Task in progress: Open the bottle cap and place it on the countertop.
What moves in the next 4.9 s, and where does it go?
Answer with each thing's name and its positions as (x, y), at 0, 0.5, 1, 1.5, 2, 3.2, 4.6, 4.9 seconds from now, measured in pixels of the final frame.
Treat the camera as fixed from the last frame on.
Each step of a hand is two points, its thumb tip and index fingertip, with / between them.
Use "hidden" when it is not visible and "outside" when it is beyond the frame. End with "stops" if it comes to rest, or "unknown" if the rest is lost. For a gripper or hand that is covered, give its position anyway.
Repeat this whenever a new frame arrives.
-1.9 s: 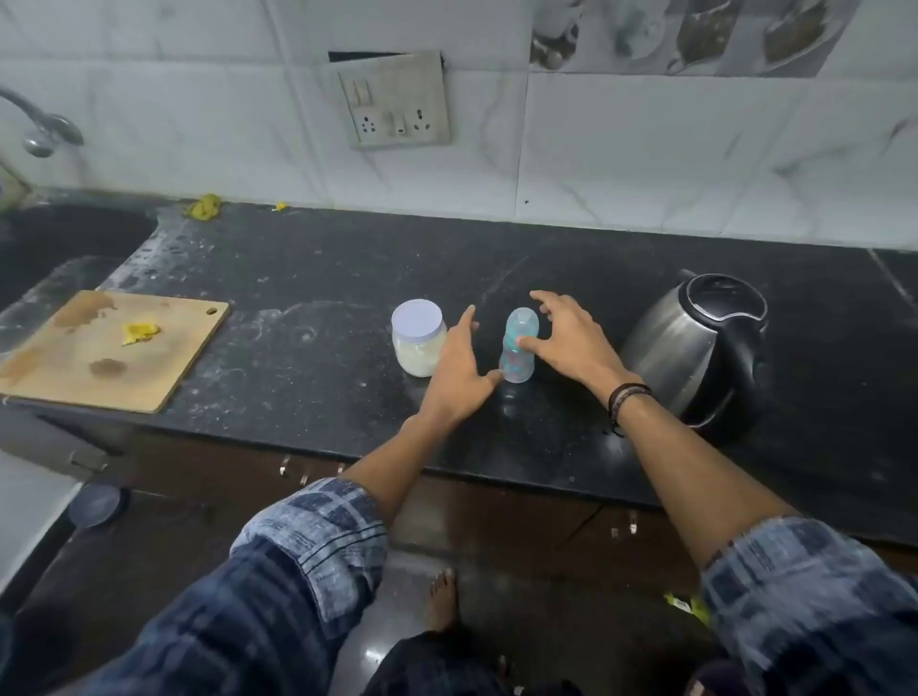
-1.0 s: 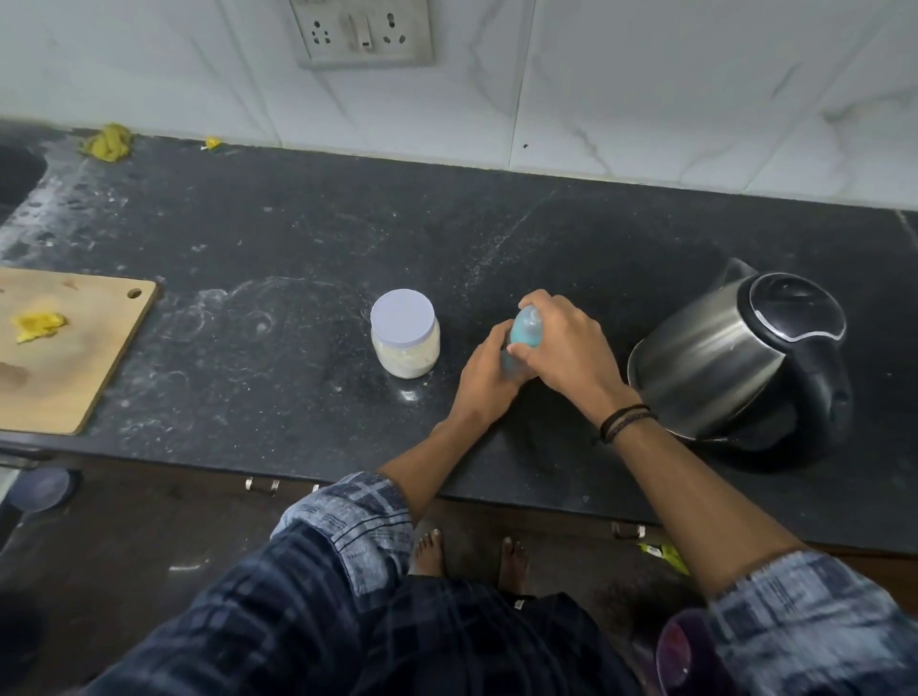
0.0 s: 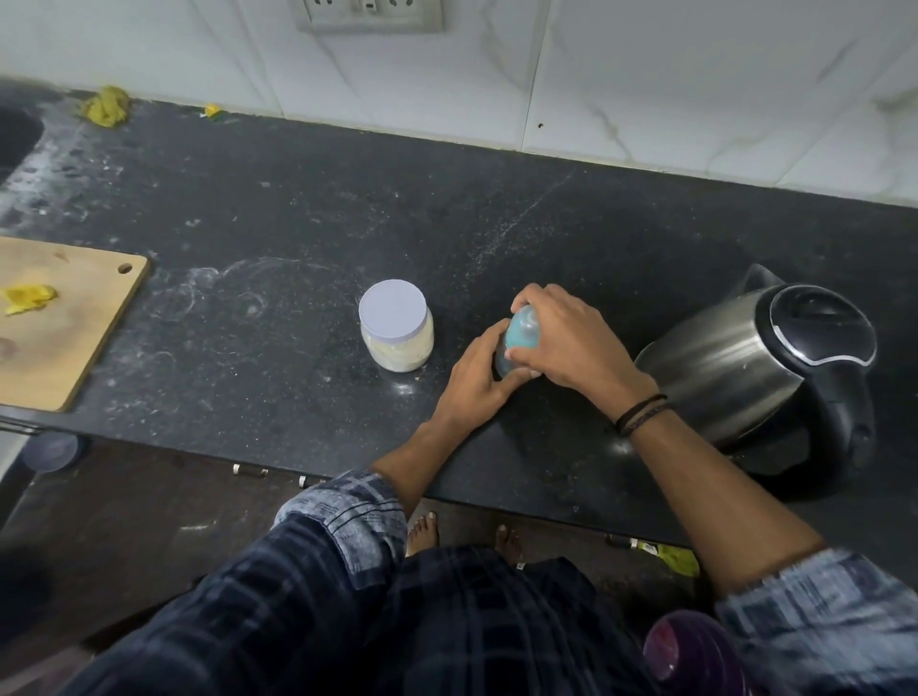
right hand: (509, 354)/(518, 308) (522, 353)/(505, 303) (513, 360)/(504, 302) (514, 350)/(513, 301) (516, 349)/(518, 297) (511, 350)/(521, 288) (513, 344)/(521, 290) (517, 344)/(520, 297)

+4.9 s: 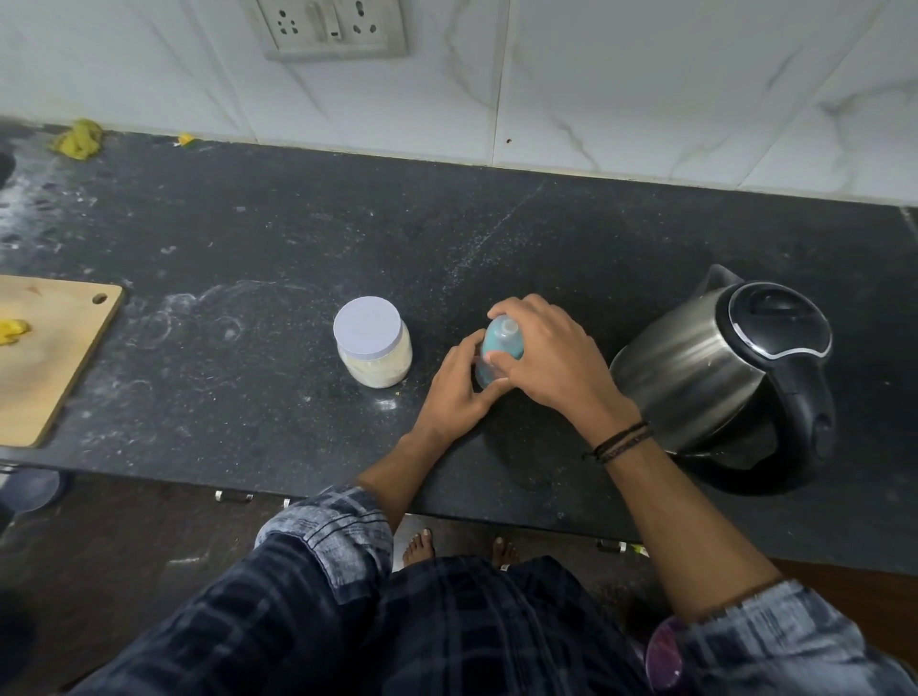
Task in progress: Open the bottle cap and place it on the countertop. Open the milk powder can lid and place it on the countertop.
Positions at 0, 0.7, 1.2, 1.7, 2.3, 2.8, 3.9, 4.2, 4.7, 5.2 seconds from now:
teal baby bottle cap with clear cover: (503, 339) (500, 337) (502, 337) (499, 338) (555, 333) (566, 413) (557, 421) stops
left hand: (516, 377)/(497, 335) (514, 376)/(493, 336) (516, 377)/(495, 334) (514, 377)/(493, 336) (518, 379)/(496, 337) (517, 381)/(492, 337) (402, 378)/(326, 355) (417, 374)/(338, 327) (412, 359)/(358, 312) (411, 360)/(358, 310)
right hand: (491, 354)/(492, 307) (484, 359)/(482, 299) (487, 361)/(484, 298) (484, 366)/(479, 302) (537, 356)/(543, 309) (557, 436)/(558, 392) (463, 353)/(466, 331) (364, 350)/(376, 297) (343, 356)/(362, 300) (346, 352)/(362, 299)

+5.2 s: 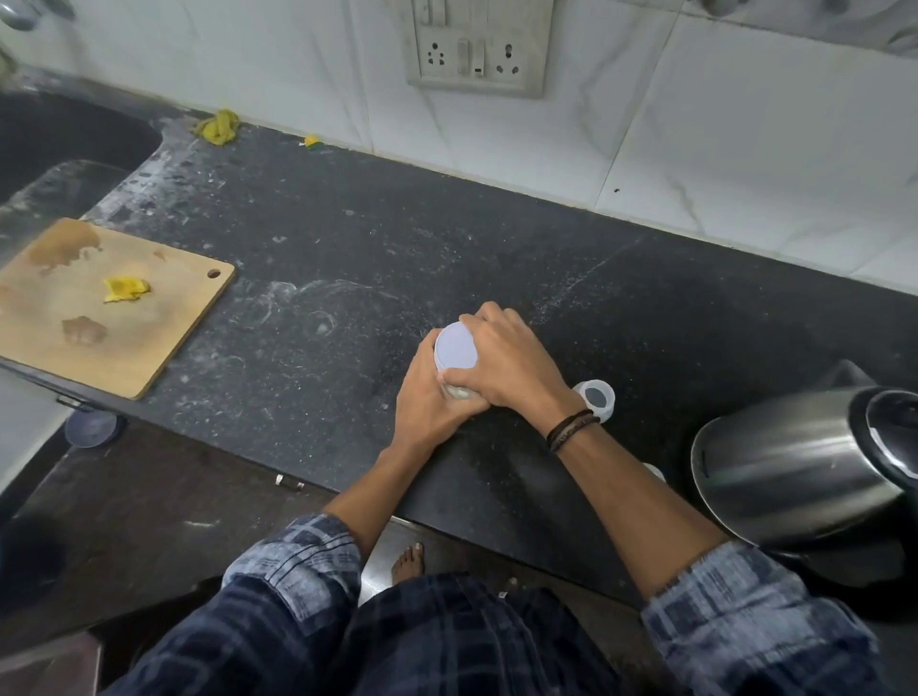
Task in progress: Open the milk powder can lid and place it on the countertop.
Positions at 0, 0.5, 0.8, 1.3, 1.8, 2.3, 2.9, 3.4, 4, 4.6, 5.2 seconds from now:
right hand: (443, 372)/(464, 323) (444, 370)/(462, 316) (444, 371)/(459, 321) (445, 371)/(460, 323) (446, 375)/(469, 324) (451, 380)/(462, 325) (471, 382)/(435, 333) (460, 382)/(449, 314) (446, 376)/(448, 308) (459, 377)/(449, 311) (458, 378)/(441, 308)

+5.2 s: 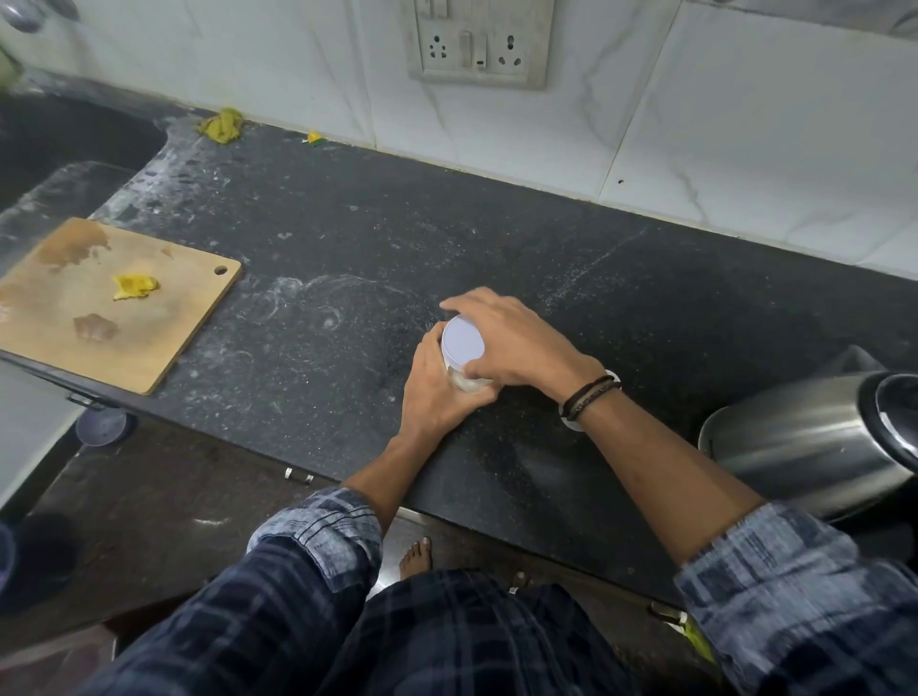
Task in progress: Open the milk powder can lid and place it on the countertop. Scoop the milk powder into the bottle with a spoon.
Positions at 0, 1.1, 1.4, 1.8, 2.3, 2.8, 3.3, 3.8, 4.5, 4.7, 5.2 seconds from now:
round lavender jar lid: (468, 342) (468, 342) (466, 340) (466, 343) (512, 311) (535, 441) (513, 454) stops
left hand: (500, 382)/(456, 328) (499, 384)/(453, 324) (498, 384)/(454, 325) (502, 381)/(455, 324) (502, 380)/(465, 329) (507, 383)/(468, 331) (507, 390)/(462, 328) (504, 385)/(467, 329) (503, 389)/(469, 322) (507, 393)/(462, 330) (496, 392)/(475, 340)
right hand: (464, 368)/(446, 299) (473, 375)/(433, 291) (470, 374)/(436, 293) (465, 369)/(439, 310) (490, 319)/(501, 265) (511, 460)/(552, 423) (497, 486)/(526, 452) (501, 399)/(510, 386) (486, 346)/(488, 328) (494, 342)/(496, 327) (482, 337)/(483, 325)

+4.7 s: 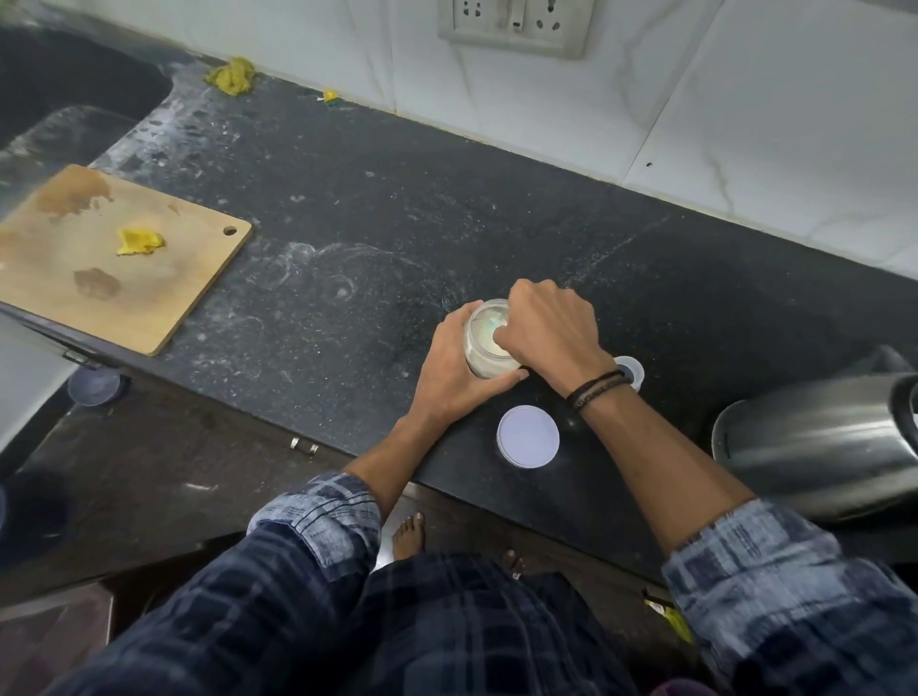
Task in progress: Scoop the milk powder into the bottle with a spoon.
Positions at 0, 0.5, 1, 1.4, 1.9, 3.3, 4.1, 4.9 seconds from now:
small mint green measuring spoon: (493, 326) (491, 328) (488, 331) (486, 333) (503, 329) (543, 320) (650, 368) (638, 371)
left hand: (526, 374)/(483, 308) (516, 373)/(501, 318) (524, 372)/(486, 305) (525, 368)/(489, 306) (525, 366)/(493, 307) (486, 381)/(467, 345) (625, 410)/(599, 339) (621, 399)/(612, 355)
right hand: (519, 321)/(520, 306) (506, 316)/(506, 304) (491, 341)/(503, 339) (500, 336)/(507, 339) (522, 331)/(533, 347) (577, 337)/(571, 354) (687, 391)/(683, 402) (677, 398)/(677, 406)

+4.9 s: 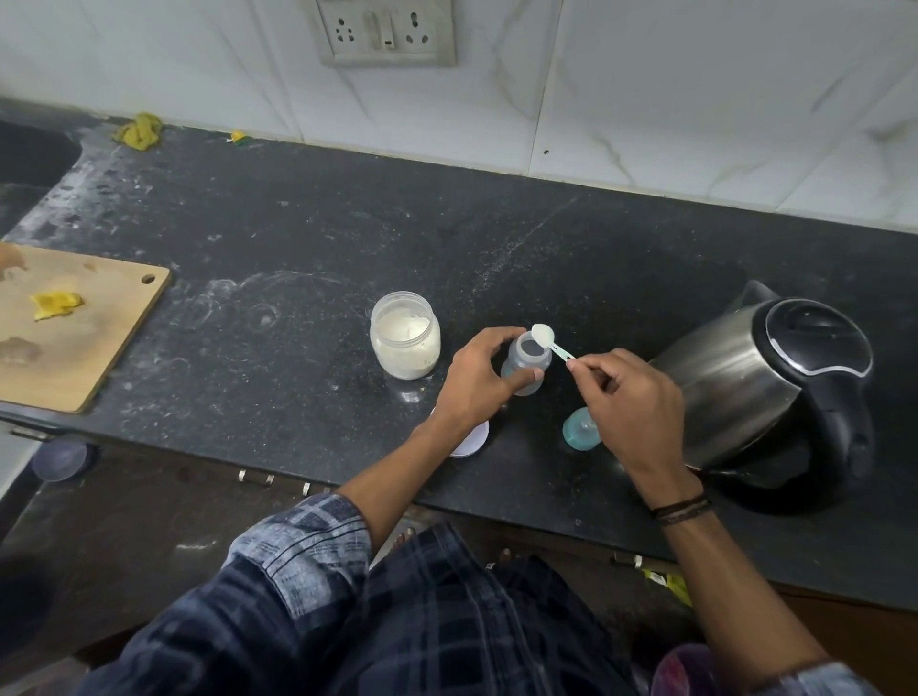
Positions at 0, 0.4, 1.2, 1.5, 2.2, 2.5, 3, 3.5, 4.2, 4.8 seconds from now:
small mint green measuring spoon: (555, 346) (550, 351) (546, 355) (546, 355) (546, 355) (548, 355) (565, 336) (510, 306) (403, 320) (406, 334)
left hand: (535, 374)/(522, 334) (535, 373)/(522, 334) (536, 374)/(521, 334) (537, 374)/(520, 334) (536, 374)/(521, 335) (536, 375)/(521, 336) (538, 377)/(512, 325) (466, 355)/(458, 334) (406, 349)/(354, 304) (401, 347)/(364, 284)
right hand: (576, 362)/(580, 370) (574, 364)/(578, 372) (565, 365)/(565, 379) (564, 365)/(567, 381) (564, 369)/(567, 381) (567, 371)/(568, 382) (586, 351)/(588, 356) (536, 317)/(536, 326) (424, 308)/(431, 316) (427, 279)/(437, 295)

